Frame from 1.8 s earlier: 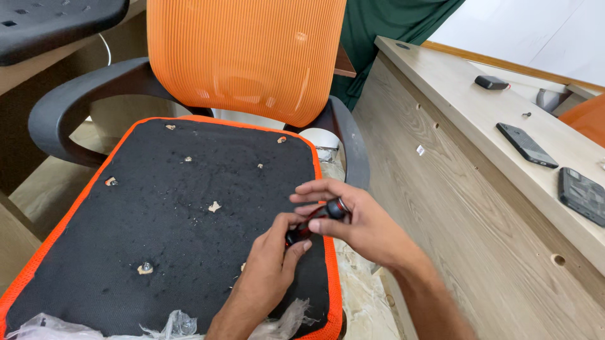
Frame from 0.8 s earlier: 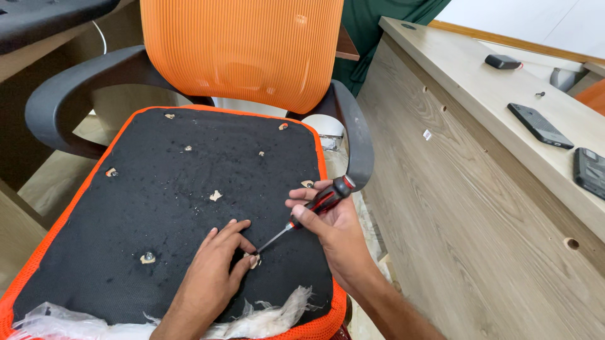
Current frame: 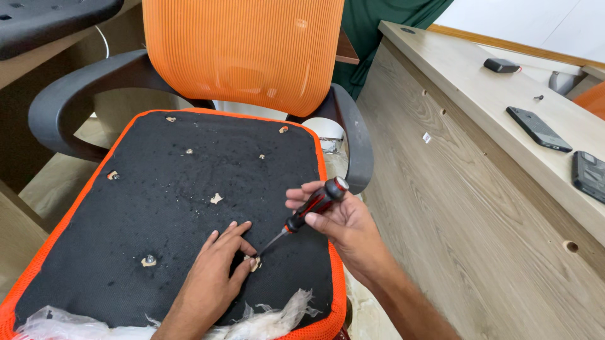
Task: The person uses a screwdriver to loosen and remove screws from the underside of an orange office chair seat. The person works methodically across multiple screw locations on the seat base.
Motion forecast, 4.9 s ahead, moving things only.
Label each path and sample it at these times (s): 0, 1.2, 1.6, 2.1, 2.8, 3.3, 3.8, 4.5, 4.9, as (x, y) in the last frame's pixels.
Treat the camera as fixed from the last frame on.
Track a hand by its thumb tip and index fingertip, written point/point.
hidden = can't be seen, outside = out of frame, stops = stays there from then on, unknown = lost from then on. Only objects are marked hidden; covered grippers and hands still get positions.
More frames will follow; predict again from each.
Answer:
red and black screwdriver: (302, 214) (304, 211) (305, 219) (302, 215) (326, 202) (332, 201) (356, 183) (341, 156) (342, 155)
left hand: (253, 260)/(253, 254) (254, 260)/(253, 253) (253, 260)/(253, 255) (253, 260)/(253, 254) (257, 260)/(255, 250) (258, 264)/(258, 249) (259, 262)/(256, 252) (319, 244)/(304, 208) (317, 242)/(303, 208)
right hand: (305, 219)/(308, 191) (309, 215)/(312, 186) (305, 220)/(310, 196) (306, 224)/(308, 196) (324, 200)/(340, 182) (327, 197)/(333, 185) (350, 184)/(358, 168) (337, 147)/(347, 140) (336, 147)/(345, 142)

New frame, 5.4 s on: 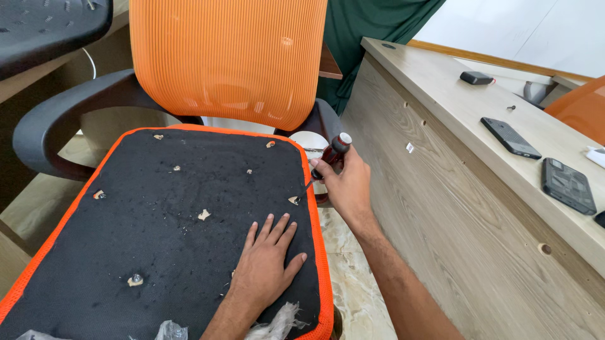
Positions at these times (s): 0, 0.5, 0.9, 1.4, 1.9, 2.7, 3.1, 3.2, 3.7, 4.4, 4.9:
red and black screwdriver: (323, 165) (324, 164) (326, 167) (317, 162) (328, 167) (329, 168) (330, 165) (331, 163) (330, 163) (336, 165) (333, 168)
right hand: (316, 159)/(327, 155) (326, 136)/(325, 146) (324, 134)/(326, 149) (308, 161)/(319, 146) (323, 158)/(334, 153) (324, 160)/(338, 150) (330, 155)/(340, 144) (334, 156)/(341, 141) (330, 160)/(337, 151) (337, 156)/(349, 146) (337, 148)/(355, 148)

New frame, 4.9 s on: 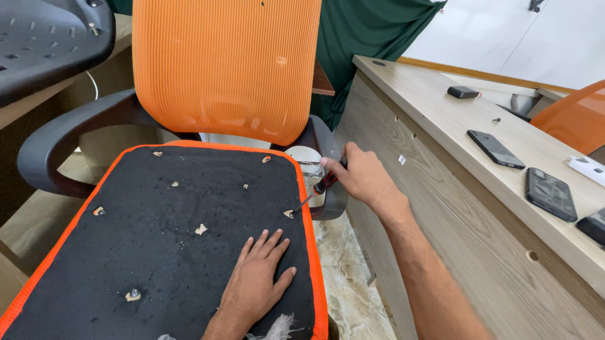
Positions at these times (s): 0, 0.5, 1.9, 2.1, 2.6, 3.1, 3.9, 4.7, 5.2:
right hand: (328, 163)/(345, 163) (319, 173)/(332, 161) (322, 163)/(348, 162) (319, 170)/(337, 153) (324, 159)/(341, 160) (322, 161)/(346, 163) (324, 163)/(343, 172) (322, 162)/(333, 159) (322, 163)/(340, 167)

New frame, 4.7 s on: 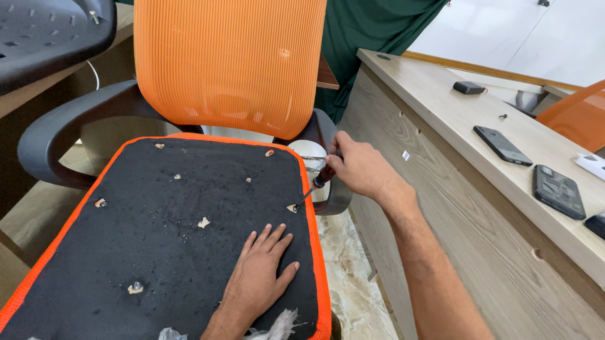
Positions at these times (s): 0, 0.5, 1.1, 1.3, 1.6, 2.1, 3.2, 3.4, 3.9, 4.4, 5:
right hand: (327, 156)/(339, 153) (327, 157)/(344, 161) (329, 159)/(348, 161) (324, 164)/(336, 152) (327, 163)/(342, 152) (330, 158)/(343, 159) (334, 161)/(352, 166) (329, 159)/(341, 156) (330, 156)/(351, 165) (330, 160)/(344, 152) (330, 164)/(342, 154)

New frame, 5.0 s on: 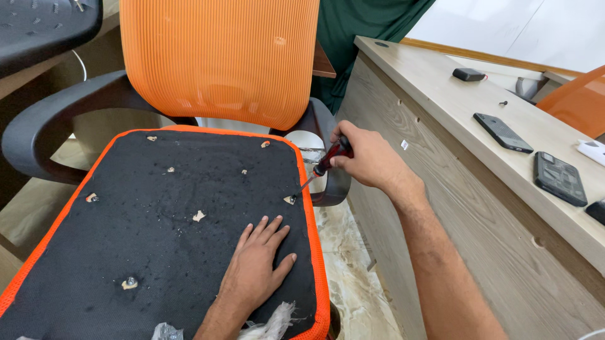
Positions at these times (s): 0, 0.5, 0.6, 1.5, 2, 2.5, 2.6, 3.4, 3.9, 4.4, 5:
red and black screwdriver: (323, 166) (325, 172) (326, 170) (327, 175) (332, 181) (331, 183) (331, 181) (334, 185) (324, 187) (346, 171) (331, 175)
right hand: (327, 155)/(339, 144) (337, 145)/(350, 151) (336, 146)/(345, 143) (330, 172)/(337, 150) (338, 172)/(355, 160) (339, 173)/(353, 168) (336, 180)/(350, 162) (341, 177)/(359, 158) (330, 181)/(336, 174) (347, 171)/(359, 158) (333, 173)/(345, 159)

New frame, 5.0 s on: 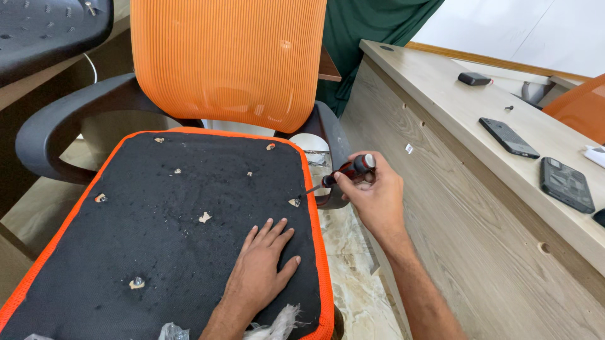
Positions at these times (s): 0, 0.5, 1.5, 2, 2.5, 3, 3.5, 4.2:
red and black screwdriver: (337, 177) (333, 177) (330, 182) (325, 170) (323, 160) stops
right hand: (338, 175)/(351, 161) (334, 176)/(347, 161) (328, 178)/(343, 159) (329, 164)/(334, 140) (316, 147)/(332, 135) (318, 142)/(332, 134) (316, 151)/(333, 143) (315, 155)/(327, 140)

